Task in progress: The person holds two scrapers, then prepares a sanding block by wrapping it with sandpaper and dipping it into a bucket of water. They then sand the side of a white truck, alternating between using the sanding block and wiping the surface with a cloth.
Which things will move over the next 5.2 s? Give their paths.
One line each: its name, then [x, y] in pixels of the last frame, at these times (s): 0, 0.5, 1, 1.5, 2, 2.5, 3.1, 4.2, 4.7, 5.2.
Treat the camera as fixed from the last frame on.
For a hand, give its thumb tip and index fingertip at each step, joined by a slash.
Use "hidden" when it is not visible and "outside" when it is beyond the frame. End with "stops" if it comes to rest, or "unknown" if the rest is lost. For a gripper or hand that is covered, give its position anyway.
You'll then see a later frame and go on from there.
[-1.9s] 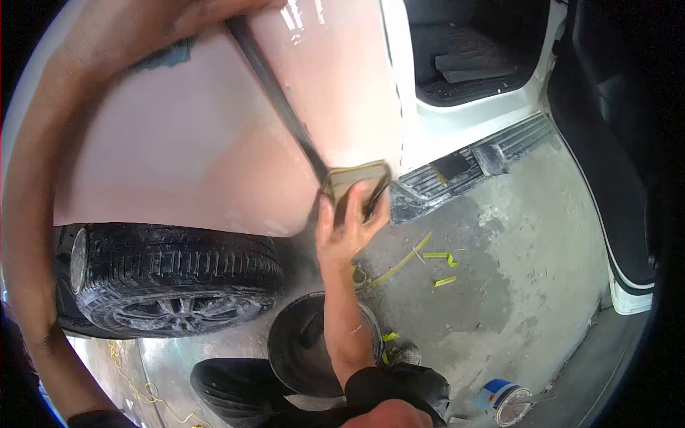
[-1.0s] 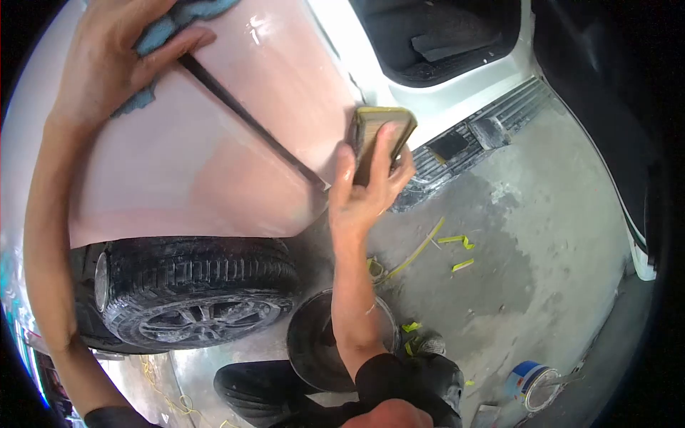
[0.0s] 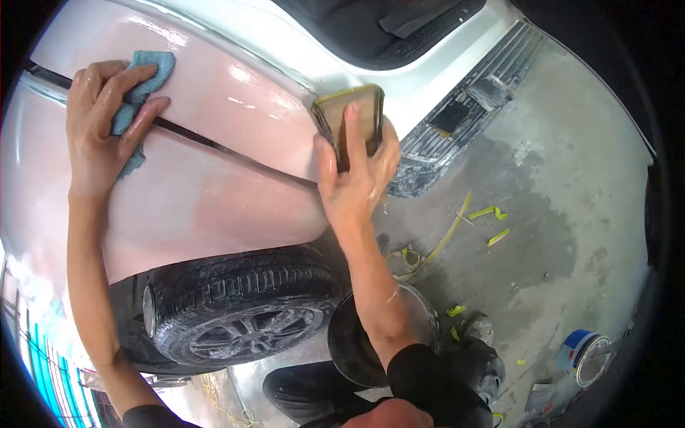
long sanding block wrapped in sandpaper: [351, 123] [298, 175] [351, 133] [357, 157] [330, 156] [320, 147] [370, 191] [429, 328] [426, 286] [427, 257]
blue cloth: [142, 88] [143, 85] [145, 82] [144, 83] [142, 85] [141, 86] [144, 86] [388, 344] hidden hidden
left hand: [153, 100]/[145, 67] [157, 97]/[148, 64] [153, 101]/[146, 67] [150, 100]/[145, 66] [152, 101]/[144, 67] [155, 99]/[147, 65] [150, 97]/[145, 62] [393, 331]/[390, 317] [416, 339]/[419, 329] [416, 311]/[418, 311]
right hand: [316, 154]/[341, 114] [293, 193]/[303, 156] [323, 169]/[343, 132] [333, 176]/[357, 143] [313, 178]/[334, 143] [306, 177]/[318, 140] [365, 177]/[395, 159] [455, 297]/[439, 286] [419, 245]/[437, 228] [392, 254]/[388, 244]

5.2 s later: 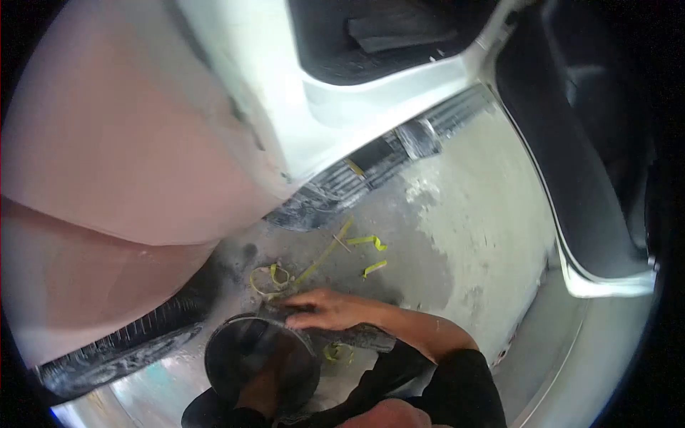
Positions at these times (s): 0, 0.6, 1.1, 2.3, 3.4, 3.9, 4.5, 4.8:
long sanding block wrapped in sandpaper: [326, 324] [284, 310] [304, 320] [329, 192] [253, 220] [311, 187] [253, 232] [244, 237]
left hand: [289, 334]/[289, 331] [255, 316]/[257, 315] [270, 308]/[252, 317] [277, 306]/[257, 316] [266, 315]/[255, 321] stops
right hand: [290, 322]/[277, 297] [265, 325]/[226, 305] [285, 337]/[240, 317] [313, 210]/[258, 245] [267, 218]/[188, 272] [305, 187]/[232, 241] [257, 232]/[183, 275] [238, 233]/[160, 292]

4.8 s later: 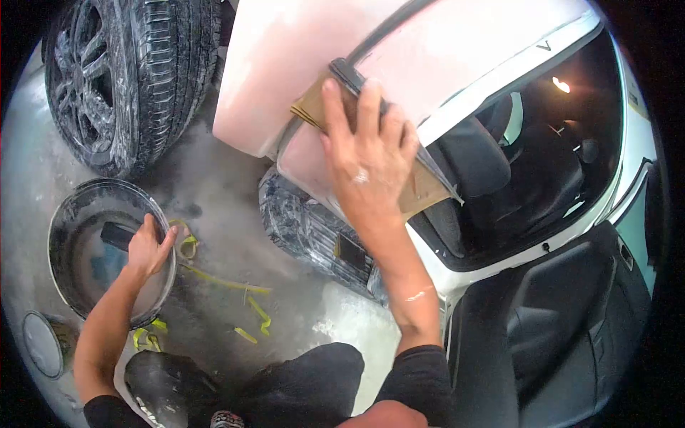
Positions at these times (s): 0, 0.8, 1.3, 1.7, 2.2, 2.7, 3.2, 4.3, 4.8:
long sanding block wrapped in sandpaper: [375, 142] [390, 157] [395, 175] [414, 206] [402, 176] [391, 161] [383, 148] [313, 306] [315, 314]
left hand: [174, 230]/[154, 229] [173, 231]/[153, 228] [173, 230]/[152, 226] [174, 230]/[153, 229] [173, 230]/[153, 226] [173, 230]/[154, 227] [173, 230]/[153, 227] [145, 245]/[142, 246] [402, 155]/[415, 99]
right hand: [345, 147]/[338, 89] [355, 161]/[352, 108] [366, 172]/[370, 127] [382, 207]/[396, 170] [368, 186]/[375, 145] [365, 167]/[364, 119] [355, 160]/[353, 107] [294, 308]/[299, 274] [301, 313]/[307, 281]

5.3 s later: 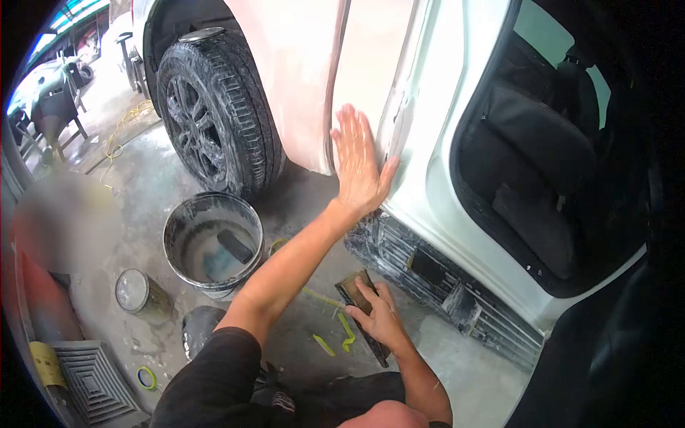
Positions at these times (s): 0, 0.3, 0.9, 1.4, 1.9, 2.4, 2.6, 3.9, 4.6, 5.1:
long sanding block wrapped in sandpaper: [364, 315] [360, 310] [364, 315] [367, 308] [368, 303] [365, 302] [372, 286] [379, 163] [378, 157] [364, 125]
left hand: [394, 161]/[355, 115] [406, 164]/[363, 116] [423, 177]/[383, 130] [386, 154]/[370, 112] [378, 158]/[364, 115] [371, 150]/[360, 110] [341, 133]/[331, 94] [218, 187]/[206, 189] stops
right hand: [350, 309]/[360, 280] [346, 304]/[356, 275] [346, 306]/[357, 275] [352, 305]/[363, 274] [352, 301]/[363, 270] [349, 301]/[361, 269] [354, 296]/[367, 261] [373, 170]/[350, 142] [372, 167]/[350, 139] [362, 154]/[332, 117]

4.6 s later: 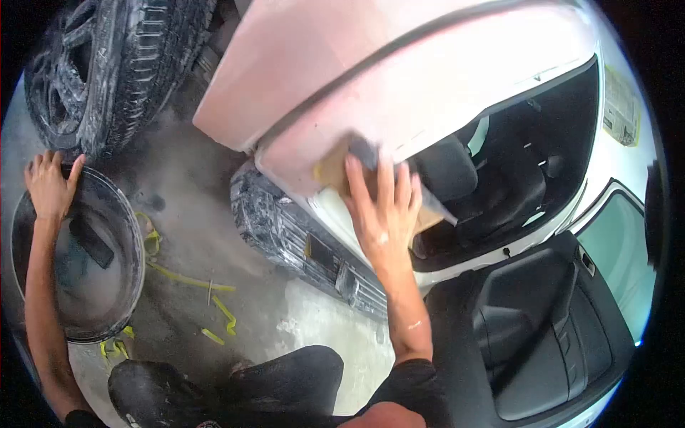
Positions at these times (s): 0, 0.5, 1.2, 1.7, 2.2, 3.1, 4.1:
long sanding block wrapped in sandpaper: [382, 187] [387, 152] [378, 148] [329, 202] [361, 169] [402, 175] [405, 164]
right hand: [358, 188]/[353, 151] [354, 171]/[355, 122] [345, 164]/[349, 112] [309, 195]/[295, 172] [323, 174]/[322, 141] [364, 176]/[356, 136] [364, 170]/[359, 126]

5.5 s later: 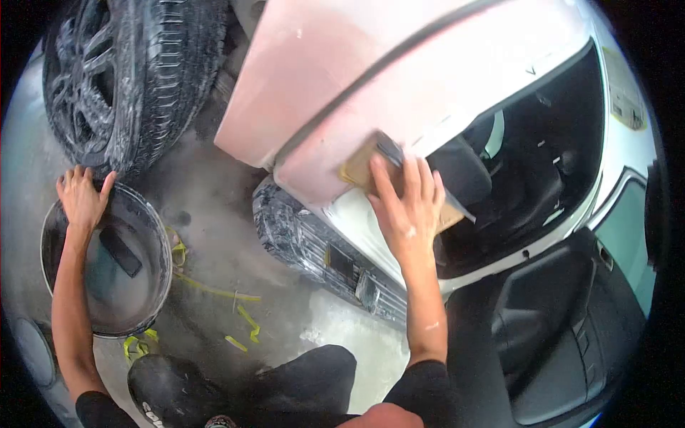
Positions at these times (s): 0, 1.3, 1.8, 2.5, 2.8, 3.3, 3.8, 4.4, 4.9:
long sanding block wrapped in sandpaper: [404, 184] [364, 171] [370, 161] [367, 160] [368, 161] [381, 182] [374, 158] [383, 207] [391, 182]
right hand: [371, 191]/[370, 150] [333, 169]/[338, 125] [336, 163]/[340, 115] [337, 163]/[341, 112] [336, 162]/[337, 111] [345, 177]/[350, 134] [339, 160]/[344, 109] [349, 200]/[343, 172] [360, 185]/[361, 152]

